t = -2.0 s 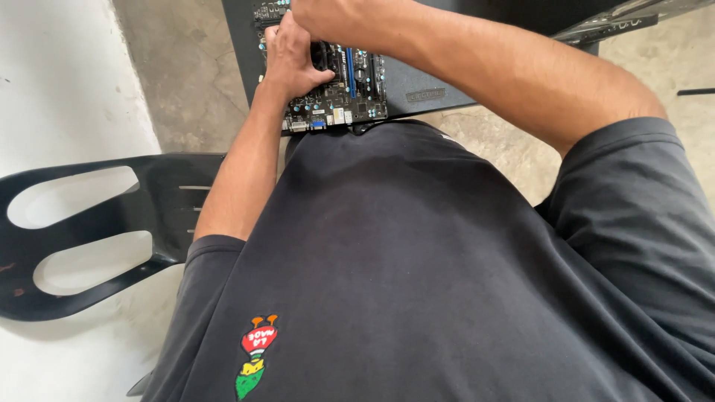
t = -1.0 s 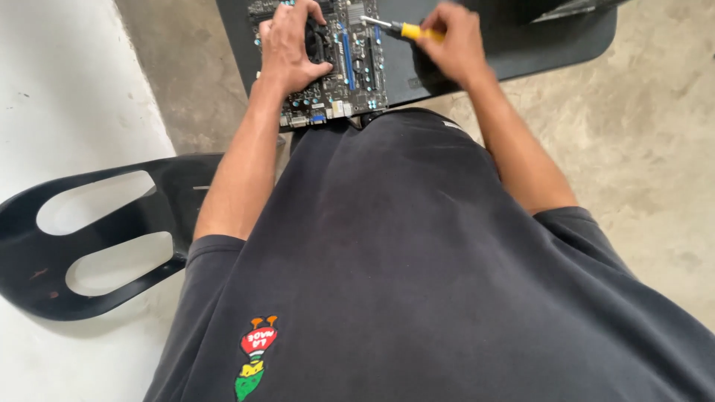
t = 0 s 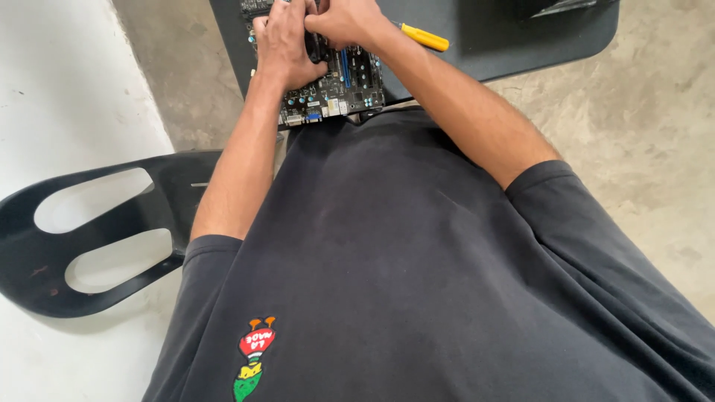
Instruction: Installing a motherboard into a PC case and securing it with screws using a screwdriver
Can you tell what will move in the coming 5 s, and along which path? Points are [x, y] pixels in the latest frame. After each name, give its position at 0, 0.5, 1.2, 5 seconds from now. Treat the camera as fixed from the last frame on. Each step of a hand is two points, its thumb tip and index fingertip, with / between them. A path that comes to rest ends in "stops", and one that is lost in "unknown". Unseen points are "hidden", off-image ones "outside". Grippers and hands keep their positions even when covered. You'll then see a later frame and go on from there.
left hand: [324, 63]/[310, 17] [327, 62]/[314, 16] [288, 48]/[263, 21] [337, 74]/[319, 39]
right hand: [318, 27]/[326, 26] [320, 27]/[323, 28] [321, 43]/[319, 30] [332, 55]/[332, 43]

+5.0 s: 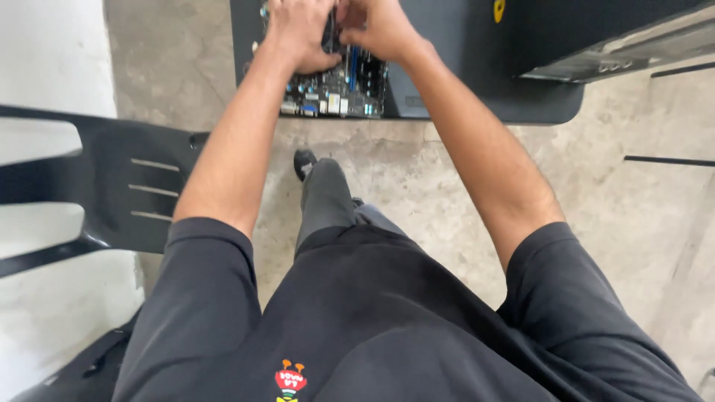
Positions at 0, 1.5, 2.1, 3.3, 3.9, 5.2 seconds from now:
right hand: [341, 32]/[345, 17] outside outside outside outside outside

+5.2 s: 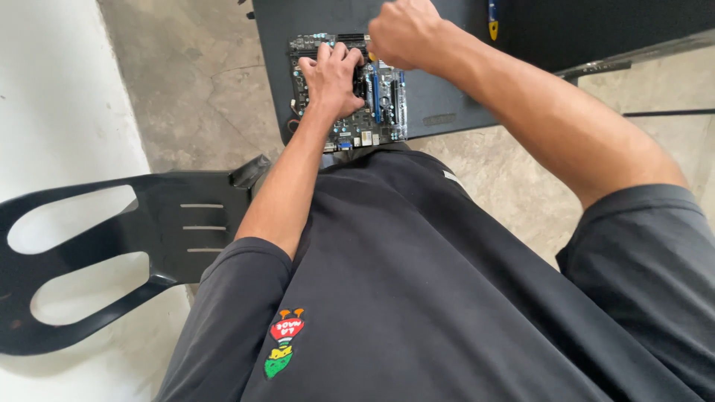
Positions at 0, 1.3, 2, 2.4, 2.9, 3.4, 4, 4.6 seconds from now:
left hand: [358, 101]/[359, 66] [359, 100]/[349, 63] [362, 100]/[349, 58] [361, 102]/[350, 63] [363, 103]/[349, 68] [365, 104]/[346, 68] [362, 104]/[345, 82] [361, 104]/[350, 69]
right hand: [369, 50]/[391, 48] [375, 34]/[377, 52] [372, 46]/[373, 45] [375, 38]/[380, 50] [375, 47]/[378, 54] [369, 47]/[372, 53] [370, 65]/[367, 55] [374, 70]/[378, 48]

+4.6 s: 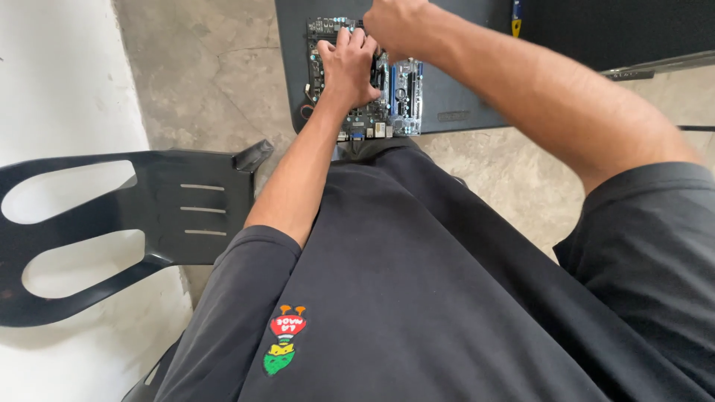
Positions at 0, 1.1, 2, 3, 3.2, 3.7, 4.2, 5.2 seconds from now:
left hand: [375, 94]/[368, 56] [373, 93]/[367, 51] [374, 94]/[364, 56] [374, 97]/[362, 53] [370, 96]/[365, 66] [372, 96]/[364, 60] [385, 96]/[361, 51] [388, 81]/[387, 65]
right hand: [393, 60]/[399, 37] [394, 41]/[391, 41] [383, 43]/[386, 43] [390, 50]/[383, 40] [386, 42]/[378, 44] [389, 58]/[389, 42] [384, 43]/[386, 37] [404, 76]/[403, 75]

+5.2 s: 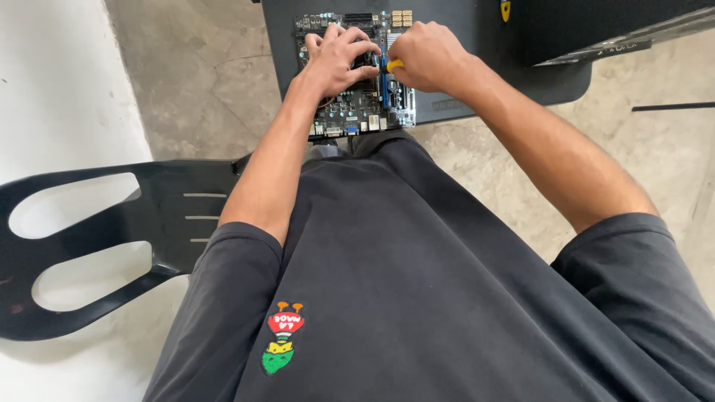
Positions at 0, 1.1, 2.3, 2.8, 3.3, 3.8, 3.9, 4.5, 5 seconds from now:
yellow-handled screwdriver: [391, 66] [392, 64] hidden [365, 65] [365, 65] [365, 64] [366, 67] stops
left hand: [381, 71]/[380, 56] [380, 71]/[379, 57] [388, 78]/[378, 65] [369, 72]/[357, 71] [372, 78]/[383, 42] [385, 65]/[378, 43] [374, 68]/[367, 60] [368, 69]/[374, 57] [386, 83]/[378, 55]
right hand: [396, 65]/[396, 65] [393, 62]/[394, 58] [387, 68]/[387, 62] [373, 65]/[380, 57] [378, 66]/[380, 65] [375, 58]/[368, 51] [373, 57]/[370, 54] [374, 66]/[374, 50] [364, 63]/[377, 51]

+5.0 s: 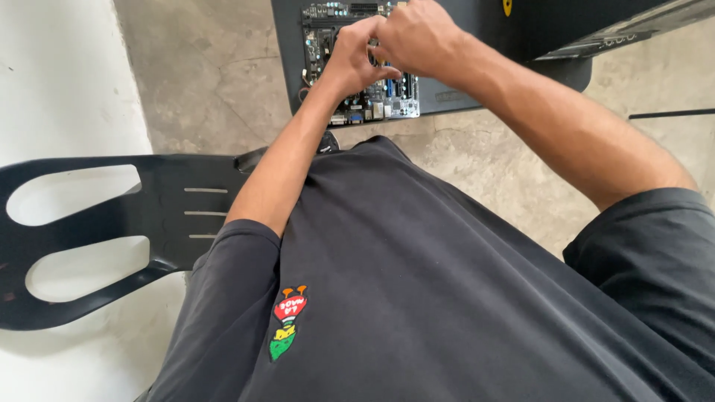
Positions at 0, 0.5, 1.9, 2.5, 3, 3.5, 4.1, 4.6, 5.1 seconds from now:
yellow-handled screwdriver: [375, 56] hidden [446, 37] [435, 52] stops
left hand: [399, 69]/[392, 40] [380, 59]/[377, 54] [312, 25]/[310, 20] [325, 50]/[321, 43] [321, 54]/[325, 49] [324, 51]/[325, 47] [325, 44]/[327, 46] [326, 51]/[327, 44] [328, 44]/[329, 38]
right hand: [378, 50]/[390, 39] [383, 47]/[388, 45] [451, 48]/[452, 40] [377, 70]/[377, 43] [379, 35]/[376, 39] [373, 30]/[388, 48] outside unknown

